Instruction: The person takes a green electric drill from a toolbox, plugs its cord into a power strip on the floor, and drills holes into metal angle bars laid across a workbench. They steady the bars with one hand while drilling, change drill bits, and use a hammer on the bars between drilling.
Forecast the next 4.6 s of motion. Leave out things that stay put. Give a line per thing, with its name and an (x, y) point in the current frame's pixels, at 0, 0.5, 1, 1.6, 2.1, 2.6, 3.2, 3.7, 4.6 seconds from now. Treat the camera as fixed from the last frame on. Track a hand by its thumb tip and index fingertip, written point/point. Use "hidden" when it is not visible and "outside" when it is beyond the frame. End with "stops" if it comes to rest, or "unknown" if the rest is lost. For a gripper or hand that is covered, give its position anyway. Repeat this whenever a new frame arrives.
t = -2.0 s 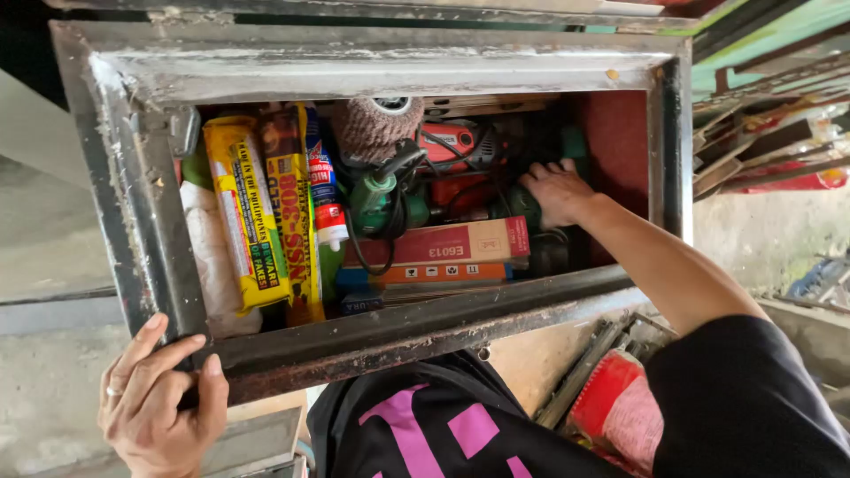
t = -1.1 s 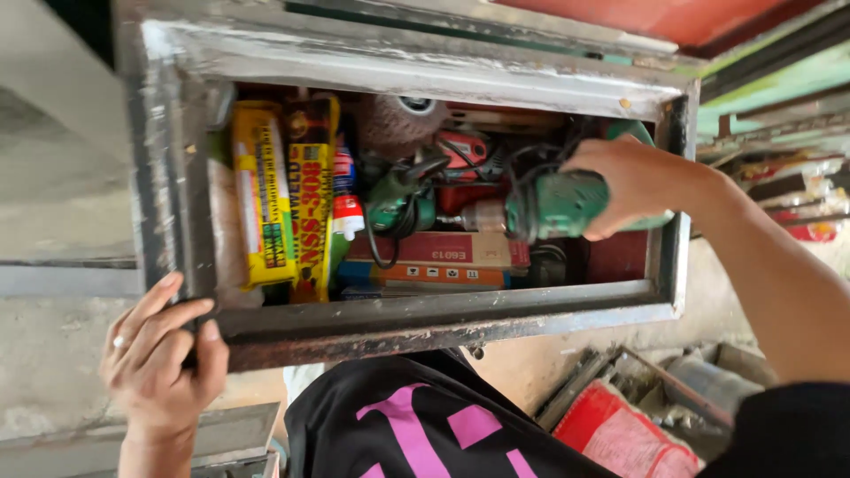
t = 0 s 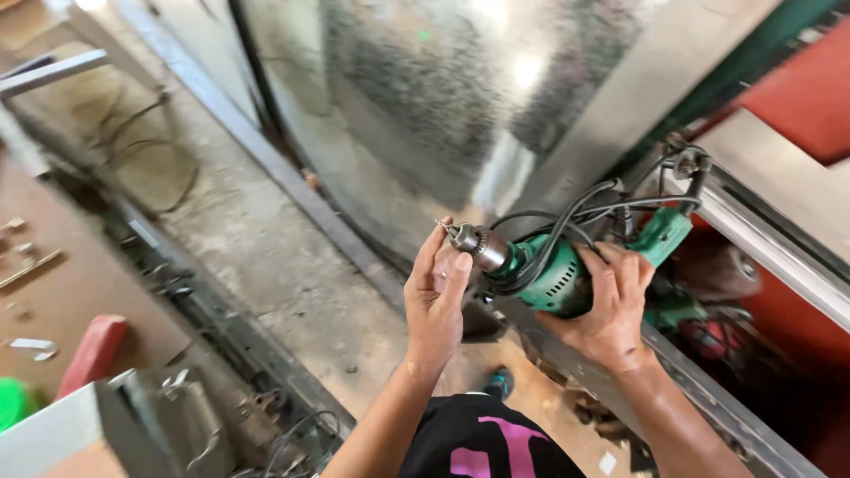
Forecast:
green electric drill: (551, 272) (422, 285) (430, 326) (453, 328) (444, 326) (341, 291) (249, 224) (129, 192) outside
left hand: (465, 260)/(450, 223) (354, 281)/(306, 242) (384, 292)/(330, 259) (405, 277)/(370, 246) (380, 269)/(357, 252) (355, 288)/(343, 273) (237, 219)/(235, 198) (110, 191)/(121, 167) outside
right hand: (542, 308)/(581, 246) (430, 321)/(433, 252) (444, 358)/(421, 299) (481, 346)/(436, 313) (474, 343)/(421, 323) (367, 329)/(358, 262) (333, 112)/(330, 108) (226, 107)/(225, 115) (73, 32)/(65, 56)

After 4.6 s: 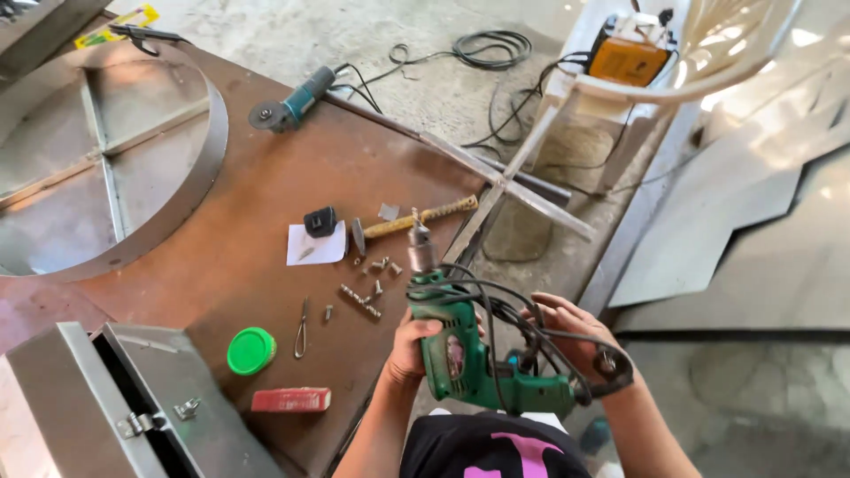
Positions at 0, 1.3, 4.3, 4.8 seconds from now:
green electric drill: (452, 343) (453, 181) (438, 192) (559, 102)
left hand: (433, 328)/(462, 299) (442, 173)/(439, 164) (419, 194)/(429, 180) (549, 95)/(528, 103)
right hand: (561, 315)/(535, 299) (821, 106)/(819, 105) unknown

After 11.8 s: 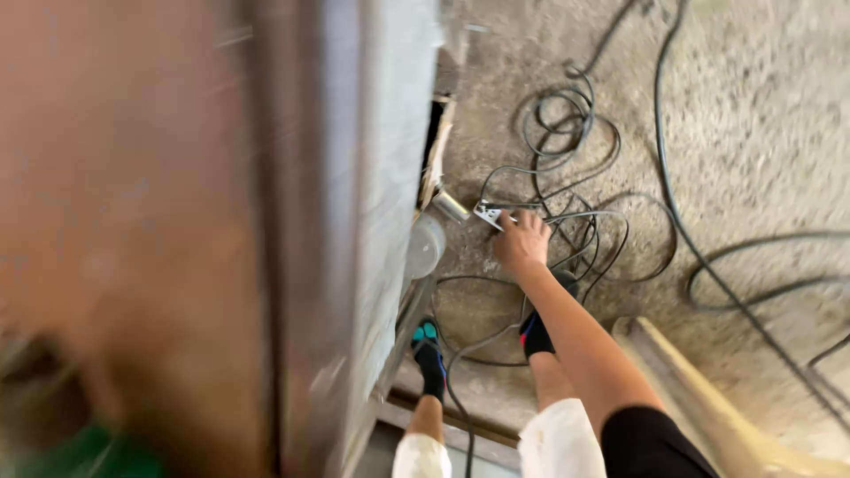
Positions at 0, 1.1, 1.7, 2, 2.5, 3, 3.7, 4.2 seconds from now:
right hand: (495, 240)/(504, 213) outside outside outside unknown

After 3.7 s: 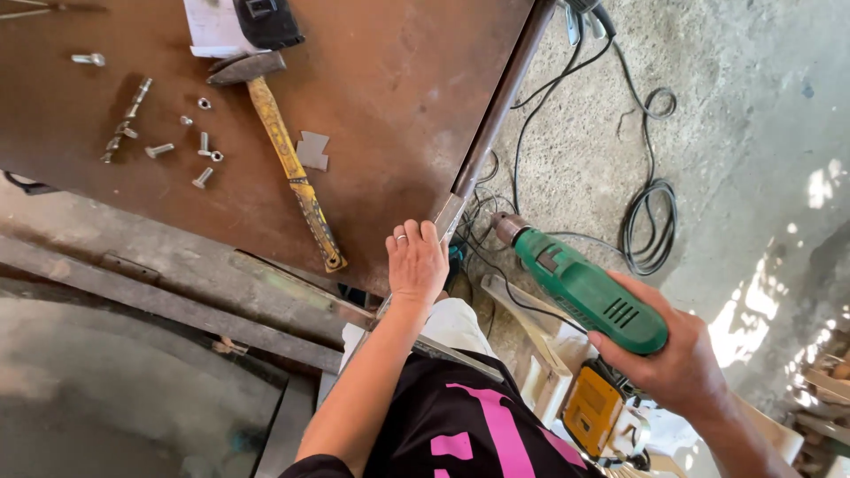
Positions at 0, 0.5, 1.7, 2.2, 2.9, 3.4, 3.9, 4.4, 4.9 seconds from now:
green electric drill: (584, 289) (554, 244) (536, 219) (526, 224) (532, 230) (537, 229) (533, 236) (520, 235) (534, 229)
left hand: (445, 240)/(426, 232) (449, 232)/(416, 196) stops
right hand: (597, 337)/(616, 274) (570, 289)/(573, 219) (545, 262)/(555, 199) (539, 265)/(543, 195) (548, 271)/(548, 203) (553, 275)/(554, 204) (559, 284)/(550, 208) (557, 287)/(521, 204) (582, 280)/(533, 198)

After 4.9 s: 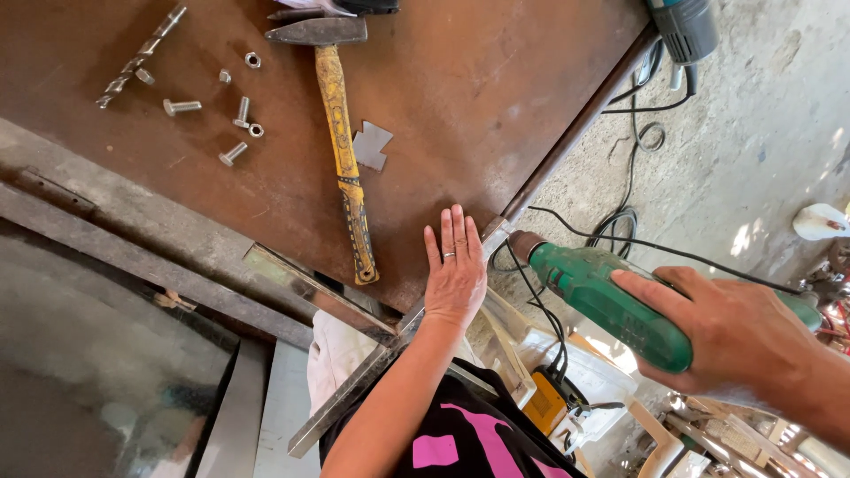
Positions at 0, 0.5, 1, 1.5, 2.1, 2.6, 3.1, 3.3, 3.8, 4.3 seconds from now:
green electric drill: (608, 300) (608, 300) (613, 297) (613, 298) (601, 298) (587, 289) (630, 320) (649, 370) (614, 460) (614, 431)
cross-shaped metal bar frame: (397, 340) (396, 341) (395, 340) (395, 340) (395, 340) (398, 338) (394, 335) (393, 331) (387, 322) (391, 334)
left hand: (477, 253)/(465, 218) (476, 252)/(465, 219) (476, 253)/(464, 219) (475, 254)/(465, 219) (476, 253)/(464, 218) (477, 253)/(466, 219) (480, 255)/(465, 218) (482, 257)/(464, 217) (484, 255)/(469, 227) (484, 270)/(473, 235)
right hand: (648, 365)/(615, 270) (649, 362)/(615, 271) (651, 358)/(618, 265) (653, 358)/(615, 265) (640, 358)/(609, 260) (624, 348)/(598, 260) (641, 377)/(653, 298) (649, 429)/(679, 369) outside/(641, 467) (612, 462)/(634, 438)

